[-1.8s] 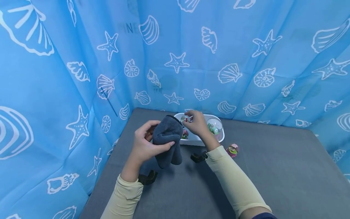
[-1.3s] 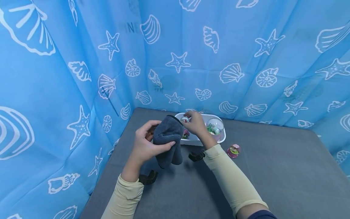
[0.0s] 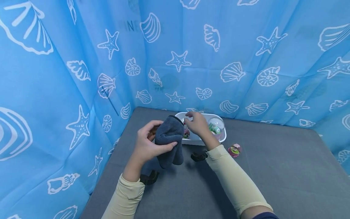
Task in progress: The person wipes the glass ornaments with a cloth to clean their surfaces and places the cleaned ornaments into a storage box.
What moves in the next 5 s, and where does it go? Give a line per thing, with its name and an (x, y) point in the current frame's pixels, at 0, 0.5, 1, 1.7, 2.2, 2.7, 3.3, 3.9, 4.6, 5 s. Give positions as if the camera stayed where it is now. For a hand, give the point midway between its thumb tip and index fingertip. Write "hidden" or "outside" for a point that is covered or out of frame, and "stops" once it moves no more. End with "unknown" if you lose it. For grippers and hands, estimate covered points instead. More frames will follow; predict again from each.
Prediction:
dark grey cloth: (170, 139) (170, 139) (170, 140) (172, 141) (173, 141) (173, 142) (175, 142) (176, 143) stops
small glass globe with bright pink base: (235, 150) (235, 150) (235, 150) (234, 149) (235, 149) (234, 150) (235, 150) (237, 144) (222, 137) (207, 139)
left hand: (174, 134) (174, 134) (175, 134) (176, 135) (178, 136) (178, 136) (179, 137) (180, 138) (181, 139) (183, 140)
right hand: (189, 116) (200, 116) (232, 130) (238, 147) (238, 150) (237, 151) (237, 151) (240, 146) (226, 139) (212, 140)

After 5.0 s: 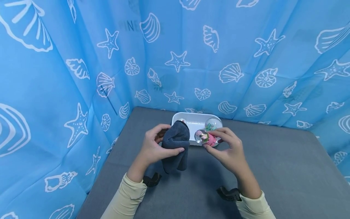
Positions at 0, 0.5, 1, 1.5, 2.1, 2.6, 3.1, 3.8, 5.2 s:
dark grey cloth: (176, 144) (176, 145) (177, 146) (176, 148) (176, 149) (178, 149) (178, 150) (176, 149) (178, 151)
small glass globe with bright pink base: (205, 138) (192, 140) (189, 140) (188, 142) (188, 142) (188, 143) (188, 142) (185, 142) (187, 144)
left hand: (181, 139) (182, 140) (183, 140) (183, 143) (183, 143) (185, 145) (186, 145) (184, 143) (187, 146)
right hand: (210, 140) (198, 141) (196, 141) (195, 142) (199, 144) (199, 144) (199, 142) (198, 145) (199, 149)

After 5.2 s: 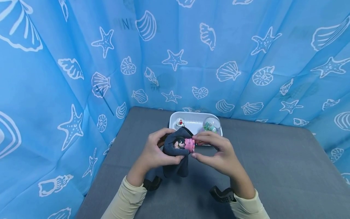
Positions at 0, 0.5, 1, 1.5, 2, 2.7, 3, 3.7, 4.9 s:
small glass globe with bright pink base: (184, 144) (185, 145) (183, 144) (184, 144) (186, 146) (187, 146) (188, 146) (210, 143) (197, 145)
right hand: (197, 148) (197, 147) (195, 149) (195, 148) (199, 149) (199, 148) (198, 150) (213, 136) (200, 144)

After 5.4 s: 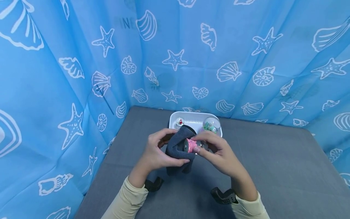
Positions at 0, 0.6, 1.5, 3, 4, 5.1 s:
small glass globe with bright pink base: (195, 147) (192, 145) (190, 144) (188, 142) (191, 145) (189, 142)
right hand: (198, 145) (202, 145) (199, 144) (197, 142) (202, 139) (198, 147)

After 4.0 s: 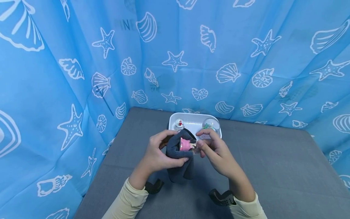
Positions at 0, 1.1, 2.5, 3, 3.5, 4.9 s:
small glass globe with bright pink base: (190, 146) (188, 143) (190, 145) (190, 147) (192, 145) (203, 133)
right hand: (201, 140) (198, 148) (199, 150) (199, 151) (202, 147) (211, 133)

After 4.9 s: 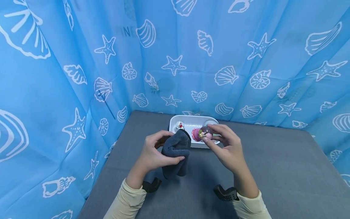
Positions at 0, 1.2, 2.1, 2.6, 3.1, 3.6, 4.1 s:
dark grey cloth: (176, 151) (164, 151) (187, 180) stops
small glass globe with bright pink base: (202, 134) (199, 135) (195, 135) (193, 136) stops
left hand: (183, 148) (174, 149) (191, 178) (190, 179) (186, 181) stops
right hand: (210, 133) (200, 134) (196, 134) (193, 136) stops

